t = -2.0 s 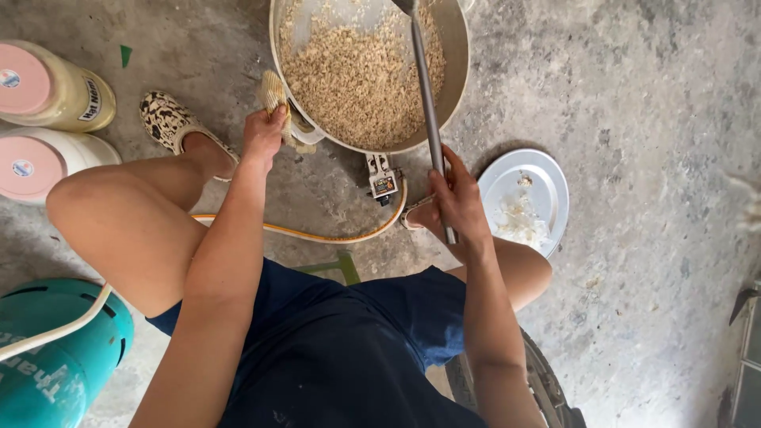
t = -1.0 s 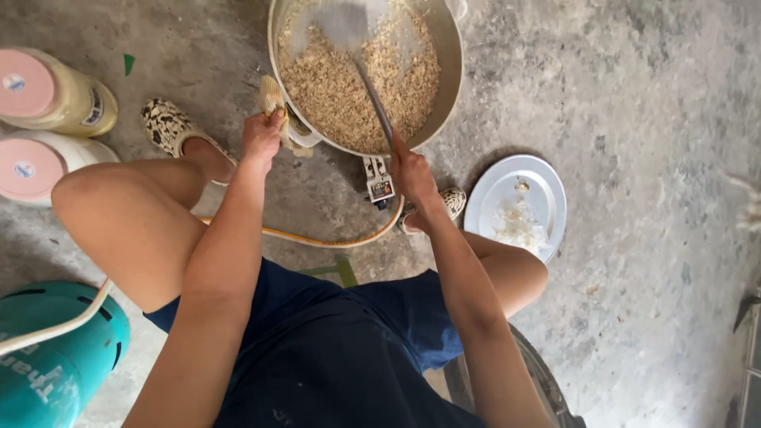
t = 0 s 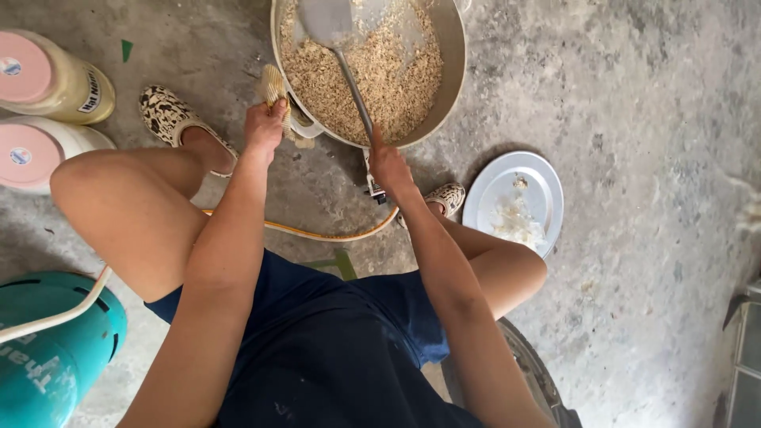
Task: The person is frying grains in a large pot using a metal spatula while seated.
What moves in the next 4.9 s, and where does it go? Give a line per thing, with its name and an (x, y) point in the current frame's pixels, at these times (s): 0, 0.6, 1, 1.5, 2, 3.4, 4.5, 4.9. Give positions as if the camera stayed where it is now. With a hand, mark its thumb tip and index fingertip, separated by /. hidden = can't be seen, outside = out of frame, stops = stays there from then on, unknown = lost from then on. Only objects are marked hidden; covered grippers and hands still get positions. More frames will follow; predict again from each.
long metal spatula: (353, 87) (352, 86) (375, 82) (405, 94) (399, 100) (429, 106) (385, 93) (365, 91)
right hand: (374, 145)/(385, 117) (370, 144)/(377, 119) (393, 140)/(399, 114) (415, 151)/(424, 125) (412, 155)/(428, 131) (438, 161)/(451, 140) (407, 169)/(412, 139) (397, 175)/(401, 142)

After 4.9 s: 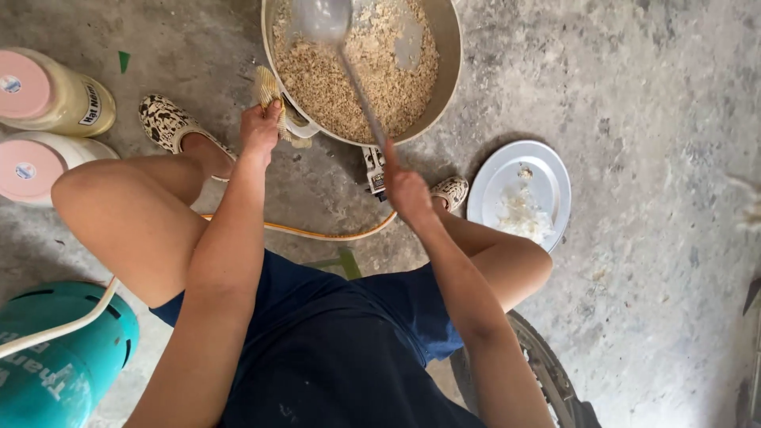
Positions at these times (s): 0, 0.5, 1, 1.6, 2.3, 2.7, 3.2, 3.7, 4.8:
long metal spatula: (359, 90) (359, 97) (424, 101) (410, 155) (384, 100) (421, 169) (410, 46) (394, 184) (436, 196)
right hand: (397, 172)/(398, 138) (383, 162)/(384, 129) (449, 185)/(452, 143) (442, 216)/(434, 176) (406, 181)/(409, 135) (445, 230)/(442, 186) (427, 102)/(425, 68) (429, 250)/(424, 209) (470, 242)/(458, 207)

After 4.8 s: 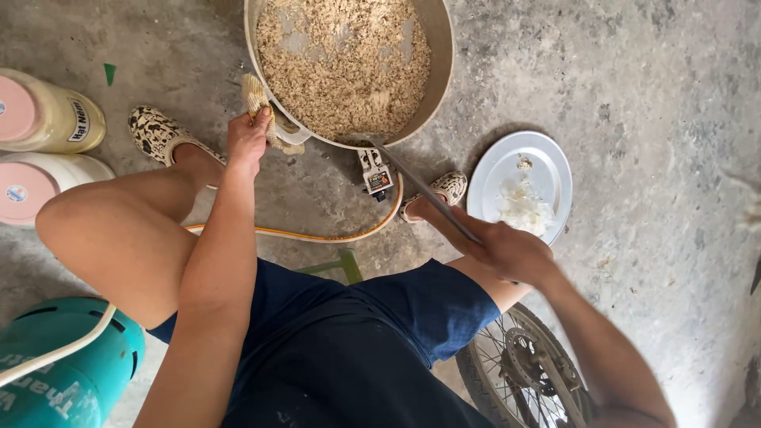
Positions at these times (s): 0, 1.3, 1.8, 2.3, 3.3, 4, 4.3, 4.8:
long metal spatula: (428, 194) outside (447, 126) (352, 123) (378, 60) (449, 97) (482, 129) (365, 66)
yellow striped cloth: (257, 99) (270, 110) (265, 106) (266, 107) (273, 108) (272, 104) (269, 104) (268, 109)
left hand: (269, 107)/(275, 118) (283, 123)/(274, 122) (278, 113)/(275, 118) stops
right hand: (463, 239)/(451, 204) (498, 18)/outside (476, 135)/(479, 137) (358, 133)/(356, 145) (378, 75)/(378, 86) (461, 136)/(468, 123) (495, 140)/(498, 140) (376, 88)/(375, 100)

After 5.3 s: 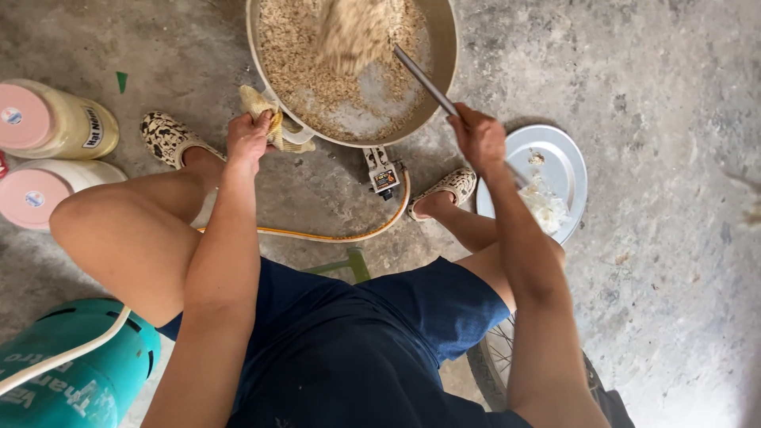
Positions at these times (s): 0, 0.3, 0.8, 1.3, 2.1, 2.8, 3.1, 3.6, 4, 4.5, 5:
long metal spatula: (438, 95) (491, 108) (349, 120) (368, 131) (388, 67) (461, 93) (493, 115) (370, 56) (440, 68) (439, 64) (429, 98)
right hand: (452, 113)/(453, 106) (504, 118)/(511, 118) (354, 130)/(354, 143) (386, 147)/(367, 163) (387, 82)/(387, 92) (478, 130)/(482, 122) (500, 109)/(521, 120) (370, 78)/(378, 88) (460, 86)/(468, 79) (461, 91)/(463, 78) (431, 118)/(440, 101)

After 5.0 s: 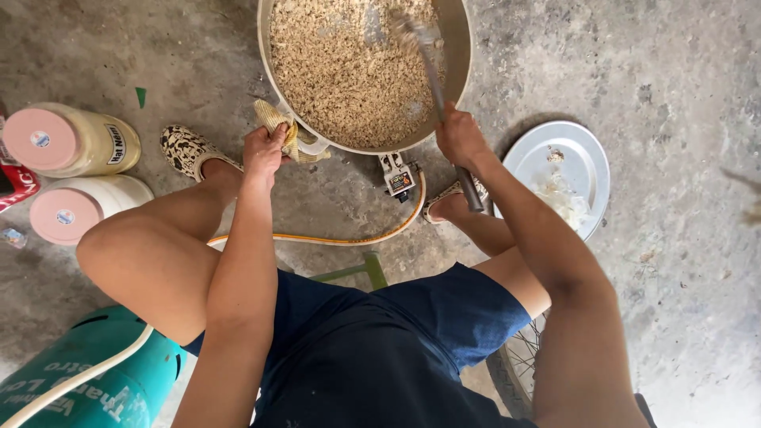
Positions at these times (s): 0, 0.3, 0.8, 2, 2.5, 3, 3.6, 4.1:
long metal spatula: (439, 101) (409, 14) (465, 93) (409, 44) (390, 9) (453, 136) (423, 76) (411, 124)
right hand: (442, 121)/(451, 104) (434, 38)/(424, 13) (486, 112)/(489, 98) (422, 74)/(421, 62) (401, 30)/(406, 17) (484, 170)/(472, 135) (440, 106)/(438, 86) (433, 152)/(426, 128)

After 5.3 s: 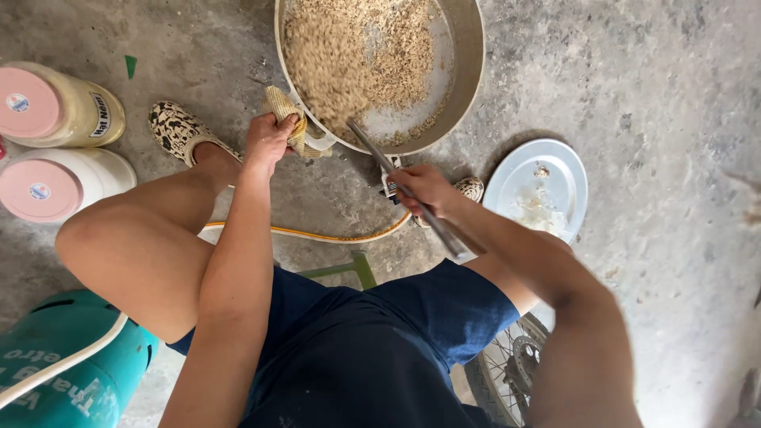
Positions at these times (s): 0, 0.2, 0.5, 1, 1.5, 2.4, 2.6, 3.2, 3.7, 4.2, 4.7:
long metal spatula: (386, 164) (361, 131) (394, 134) (413, 135) (394, 89) (489, 123) (505, 133) (404, 66) (481, 108) (515, 120) (387, 79)
right hand: (392, 174)/(387, 187) (366, 140)/(358, 149) (406, 142)/(384, 150) (416, 144)/(414, 160) (395, 97)/(392, 109) (507, 152)/(512, 154) (512, 137)/(528, 152) (409, 77)/(405, 98) (487, 130)/(488, 143) (511, 113)/(533, 120) (389, 88)/(398, 110)

